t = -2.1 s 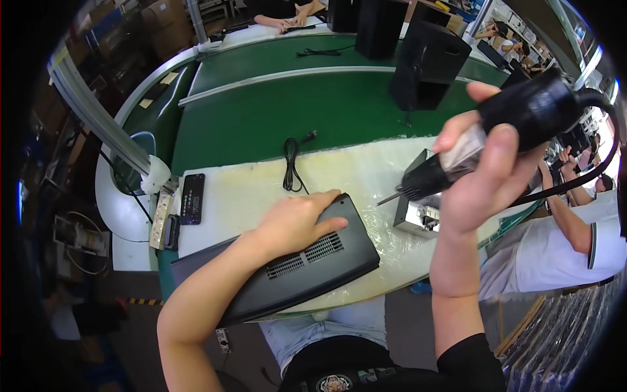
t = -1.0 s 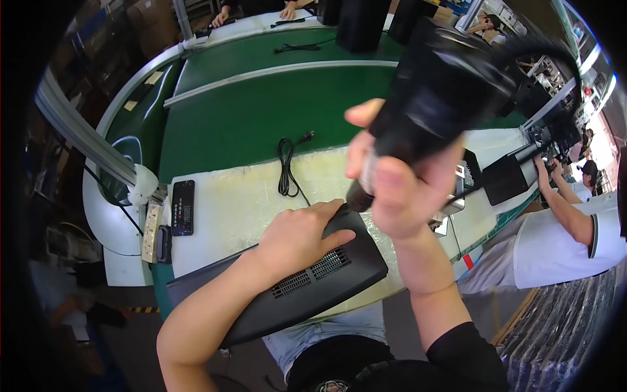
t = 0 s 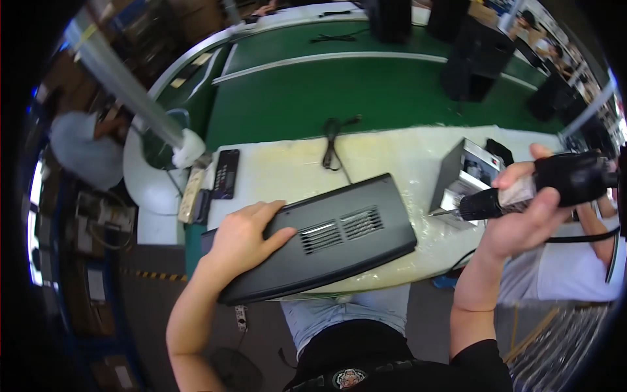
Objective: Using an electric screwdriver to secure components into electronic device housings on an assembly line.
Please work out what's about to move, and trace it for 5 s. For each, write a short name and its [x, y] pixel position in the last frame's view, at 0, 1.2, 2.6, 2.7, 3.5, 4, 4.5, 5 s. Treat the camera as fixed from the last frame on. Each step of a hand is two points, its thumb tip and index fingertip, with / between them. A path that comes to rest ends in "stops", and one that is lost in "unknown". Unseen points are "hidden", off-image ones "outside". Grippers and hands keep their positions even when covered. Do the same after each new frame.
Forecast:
black electric screwdriver: [534, 188] [205, 131] [523, 180] [579, 152] [538, 1] outside [550, 200] [519, 196]
black speaker housing with power cord: [313, 240] [311, 243] [388, 193] [396, 192] [402, 189] [400, 193] [358, 179] [331, 208]
left hand: [286, 234]/[279, 205] [286, 233]/[282, 207] [426, 127]/[405, 82] [458, 142]/[432, 108] [460, 142]/[435, 115] [457, 141]/[434, 105] [318, 154]/[303, 127] [280, 121]/[282, 147]
right hand: [554, 192]/[553, 152] [197, 187]/[227, 76] [516, 178]/[542, 168] [590, 149]/[596, 132] unknown

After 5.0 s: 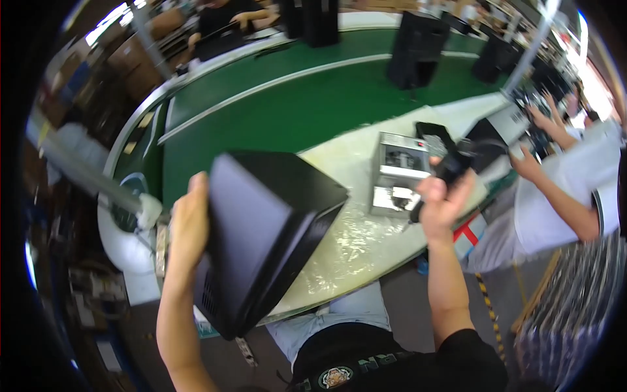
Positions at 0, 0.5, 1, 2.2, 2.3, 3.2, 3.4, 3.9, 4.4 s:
black electric screwdriver: [446, 174] [354, 116] [215, 135] [458, 170] [455, 174] [159, 221] [148, 222] [164, 228] [329, 174]
black speaker housing with power cord: [263, 235] [284, 235] [283, 248] [283, 232] [291, 230] [279, 260] [272, 262] [279, 253] [288, 236]
left hand: [200, 177]/[213, 195] [275, 231]/[259, 217] [275, 232]/[261, 215] [216, 279]/[203, 266] [223, 271]/[214, 257] [238, 267]/[221, 263] [238, 265]/[223, 260] [248, 259]/[233, 255] [246, 263]/[235, 252]
right hand: [440, 179]/[461, 156] [362, 119]/[380, 60] [201, 163]/[227, 102] [454, 166]/[480, 152] [450, 171]/[475, 158] [149, 259]/[158, 149] [145, 263]/[148, 175] [162, 249]/[160, 193] [319, 172]/[325, 103]

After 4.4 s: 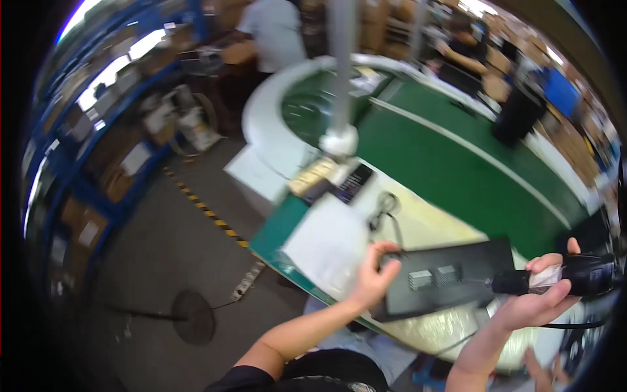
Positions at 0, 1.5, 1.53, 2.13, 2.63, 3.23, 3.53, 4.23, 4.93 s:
black electric screwdriver: [556, 278] [483, 222] [476, 220] [446, 203] [549, 313] [451, 319] [444, 316] [442, 315] [473, 279]
black speaker housing with power cord: [446, 277] [422, 288] [420, 287] [415, 286] [446, 275] [496, 196] [525, 168] [527, 174] [527, 174]
left hand: [395, 264]/[391, 248] [387, 267]/[390, 250] [387, 268]/[390, 251] [391, 268]/[394, 252] [375, 252]/[384, 260] [465, 219]/[468, 218] [508, 166]/[506, 169] [417, 252]/[428, 245] [335, 246]/[342, 240]
right hand: [566, 277]/[574, 246] [477, 237]/[490, 182] [470, 237]/[486, 181] [431, 238]/[448, 183] [564, 321]/[578, 279] [454, 314]/[446, 306] [447, 309]/[439, 301] [444, 308]/[438, 300] [429, 233]/[439, 223]

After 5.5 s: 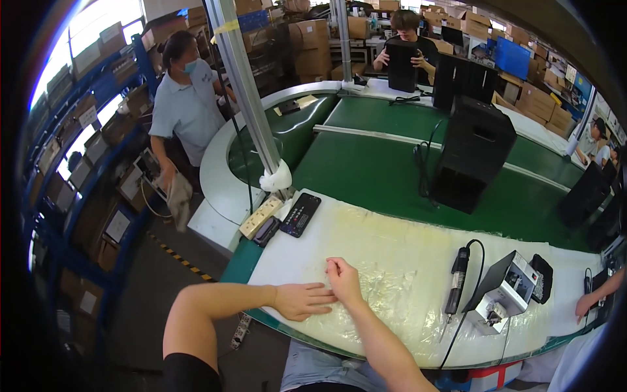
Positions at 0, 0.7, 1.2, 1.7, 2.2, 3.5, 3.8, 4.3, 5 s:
right hand: [330, 264]/[328, 260] [322, 266]/[319, 265] [322, 266]/[320, 264] [321, 267]/[319, 264] [320, 267]/[319, 264] [319, 268]/[318, 265] [322, 266]/[320, 265] [323, 266]/[321, 265] [320, 266]/[315, 265]

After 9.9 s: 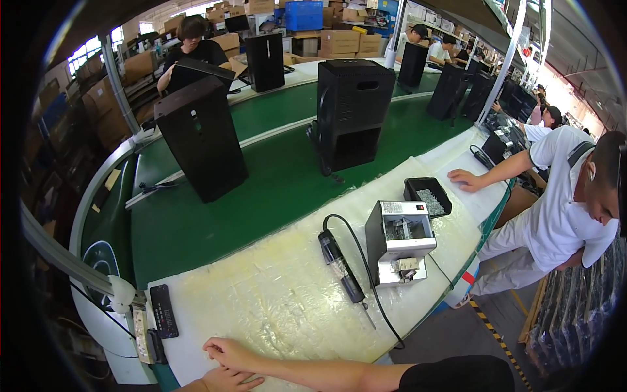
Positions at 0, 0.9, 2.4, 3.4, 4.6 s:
right hand: [208, 350]/[206, 350] [207, 350]/[206, 350] [222, 327]/[218, 328] [221, 326]/[218, 326] [221, 344]/[217, 345]

